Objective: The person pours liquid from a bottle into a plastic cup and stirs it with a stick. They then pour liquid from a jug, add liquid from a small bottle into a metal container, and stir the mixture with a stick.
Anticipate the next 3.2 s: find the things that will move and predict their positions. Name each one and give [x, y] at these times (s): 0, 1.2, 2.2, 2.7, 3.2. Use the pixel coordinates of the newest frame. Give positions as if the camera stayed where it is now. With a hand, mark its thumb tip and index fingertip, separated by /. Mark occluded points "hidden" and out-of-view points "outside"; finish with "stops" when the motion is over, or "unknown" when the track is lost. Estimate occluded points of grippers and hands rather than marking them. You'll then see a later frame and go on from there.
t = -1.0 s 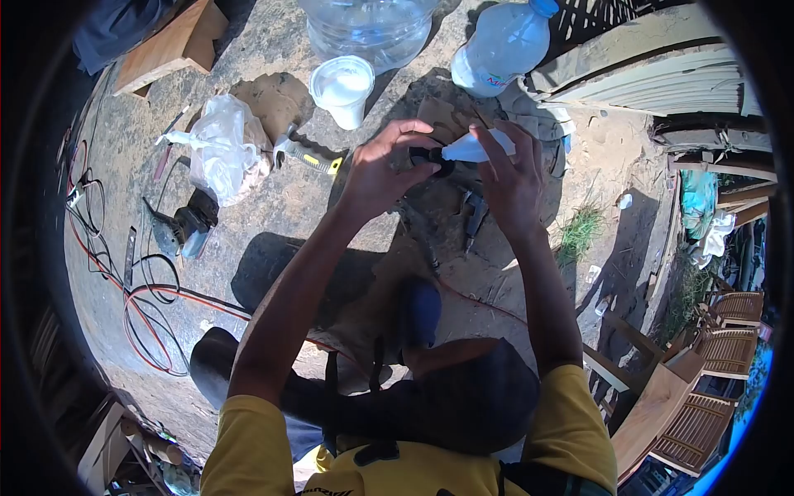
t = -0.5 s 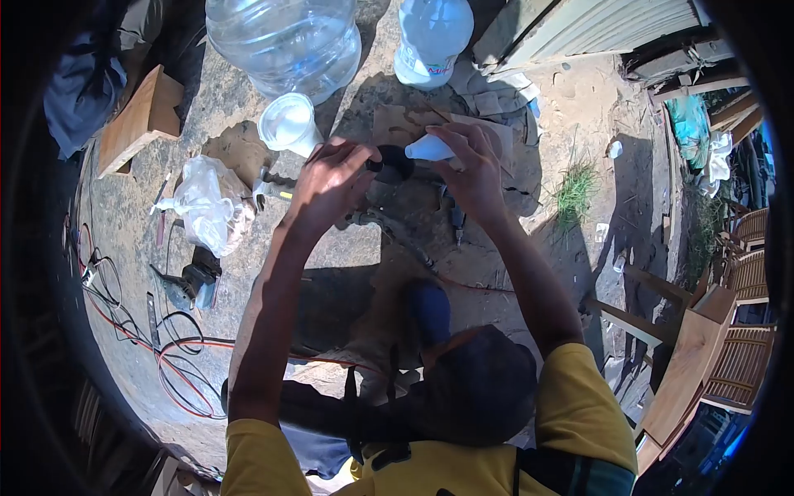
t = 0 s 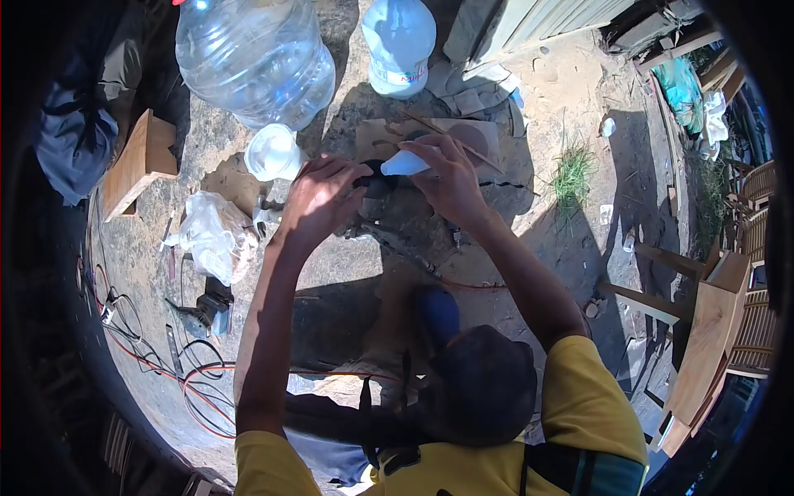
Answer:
small white bottle with black cap: [406, 162] [356, 97] [334, 115] stops
dark round metal container: [376, 180] [372, 188] [351, 231] [371, 237] [368, 243]
thin wooden stirring stick: [457, 143] hidden [442, 136] [362, 281] [336, 268]
left hand: [359, 192]/[364, 172] [387, 219]/[337, 176] [372, 247]/[332, 216] [384, 266]/[338, 221] [382, 272]/[335, 229]
right hand: [417, 175]/[406, 144] [352, 115]/[359, 88] [476, 153]/[483, 146] [432, 252]/[429, 241] [390, 249]/[385, 248]

